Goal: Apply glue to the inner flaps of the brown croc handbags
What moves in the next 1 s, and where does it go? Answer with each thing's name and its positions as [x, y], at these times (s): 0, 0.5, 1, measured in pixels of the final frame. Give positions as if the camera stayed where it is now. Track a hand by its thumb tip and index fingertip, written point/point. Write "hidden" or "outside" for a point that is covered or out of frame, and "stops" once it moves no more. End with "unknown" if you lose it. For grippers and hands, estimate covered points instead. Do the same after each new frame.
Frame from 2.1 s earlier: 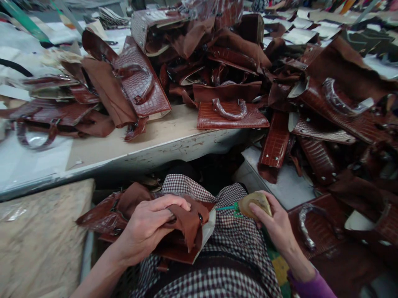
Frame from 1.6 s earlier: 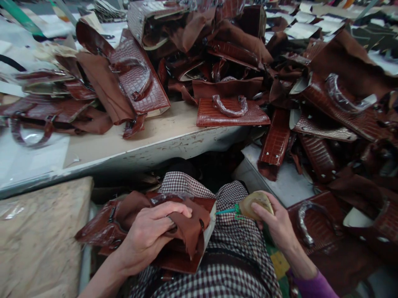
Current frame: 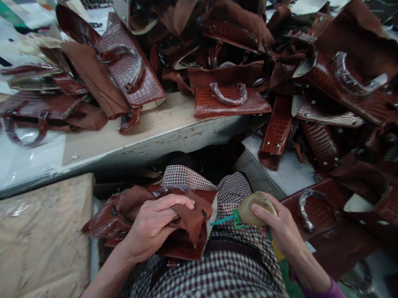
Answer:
right hand: [252, 206]/[250, 199] [253, 202]/[255, 195] [255, 205]/[259, 193]

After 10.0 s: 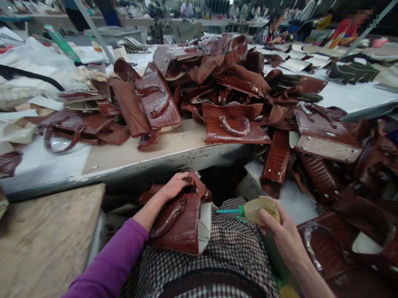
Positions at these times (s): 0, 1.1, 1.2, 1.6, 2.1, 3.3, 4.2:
glue bottle with green nozzle: [260, 210] [243, 195] [243, 198] [244, 198] [244, 209] [247, 215] [249, 235]
right hand: [258, 209]/[259, 198] [239, 193]/[242, 185] [240, 197]/[242, 188] [240, 197]/[244, 188] [241, 207]/[242, 196] [244, 215]/[245, 202] [247, 232]/[247, 220]

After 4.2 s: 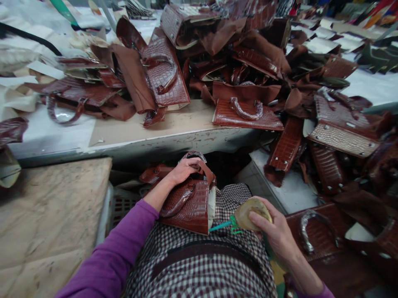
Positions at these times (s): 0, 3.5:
brown croc handbag: [185, 199] [173, 189]
left hand: [199, 173]/[203, 173] [182, 204]/[188, 207]

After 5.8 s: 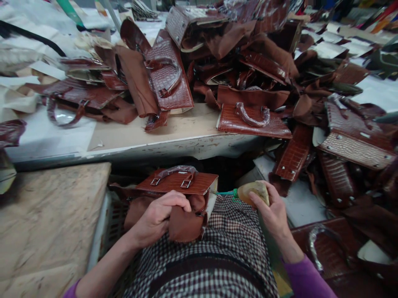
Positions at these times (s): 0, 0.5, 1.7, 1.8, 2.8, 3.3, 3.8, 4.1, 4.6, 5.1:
brown croc handbag: [174, 199] [174, 200] [175, 200] [175, 200] [175, 198] [176, 198] [175, 198] [174, 195] [176, 195] [191, 206]
glue bottle with green nozzle: hidden [252, 196] [246, 220] [249, 216] [253, 202] [251, 208] [251, 210] [253, 218] [283, 227] [302, 227]
left hand: [184, 213]/[189, 217] [183, 214]/[188, 217] [187, 214]/[190, 215] [187, 214]/[190, 216] [186, 212]/[189, 213] [188, 212]/[190, 212] [189, 211]/[191, 213] [186, 205]/[190, 205] [179, 184]/[182, 185] [150, 176]/[158, 166]

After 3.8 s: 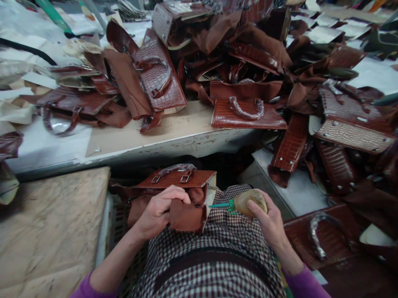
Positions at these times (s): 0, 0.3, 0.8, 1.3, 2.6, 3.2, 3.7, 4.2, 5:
brown croc handbag: [173, 196] [171, 194] [174, 193] [188, 203] [193, 202] [180, 201] [183, 205] [192, 196] [192, 195]
glue bottle with green nozzle: [249, 203] [252, 211] [281, 217] [299, 215] [260, 145] [251, 152] [295, 207] [274, 198] [267, 201]
left hand: [187, 208]/[189, 209] [184, 202]/[188, 202] [176, 183]/[179, 183] [145, 176]/[152, 166] [204, 190]/[212, 193] [199, 190]/[215, 193] [200, 169]/[191, 167] [208, 163]/[201, 163] [207, 164]/[199, 163]
right hand: [249, 200]/[251, 192] [256, 204]/[248, 204] [285, 212]/[267, 208] [317, 211]/[284, 199] [274, 138]/[257, 148] [269, 142]/[246, 148] [304, 203]/[292, 188] [274, 198]/[277, 183] [265, 203]/[266, 186]

